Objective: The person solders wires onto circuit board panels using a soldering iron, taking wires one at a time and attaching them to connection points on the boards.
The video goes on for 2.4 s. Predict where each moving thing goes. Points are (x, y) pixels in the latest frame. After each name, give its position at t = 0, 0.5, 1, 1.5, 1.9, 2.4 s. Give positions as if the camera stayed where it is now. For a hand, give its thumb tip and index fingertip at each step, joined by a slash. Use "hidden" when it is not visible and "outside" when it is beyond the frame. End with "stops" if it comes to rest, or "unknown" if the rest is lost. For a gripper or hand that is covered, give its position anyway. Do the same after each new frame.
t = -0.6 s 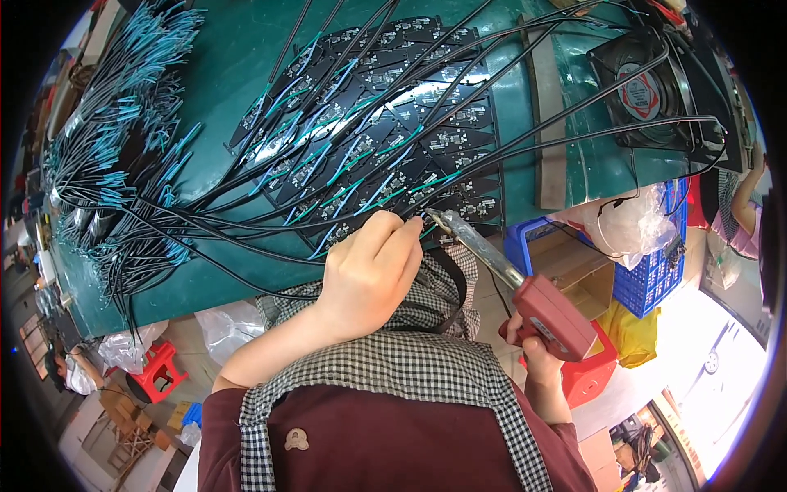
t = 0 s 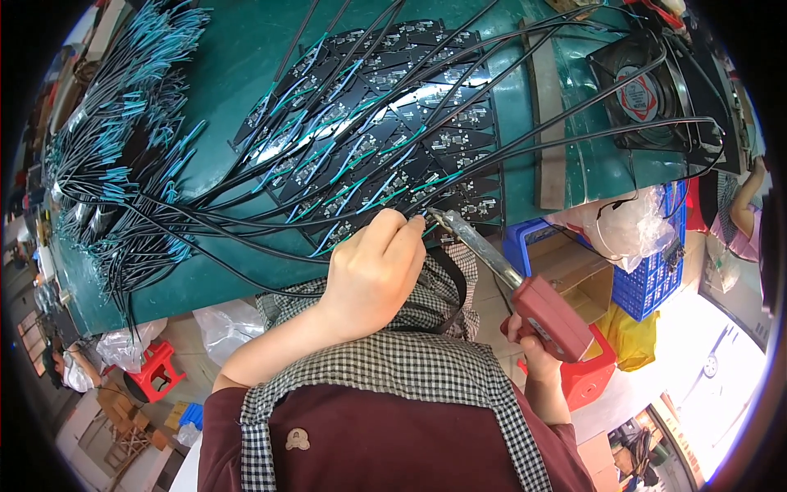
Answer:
red soldering gun: (540, 307) (564, 308) (586, 311) (582, 314) (572, 316) (580, 306)
left hand: (413, 237)/(419, 220) (410, 236)/(418, 222) (378, 283)/(388, 240) (291, 283)/(269, 186) (264, 258)/(240, 174) (236, 223)/(239, 167)
right hand: (509, 342)/(524, 290) (539, 351)/(549, 283) (572, 349)/(569, 287) (566, 354)/(567, 286) (552, 357)/(555, 286) (561, 348)/(557, 279)

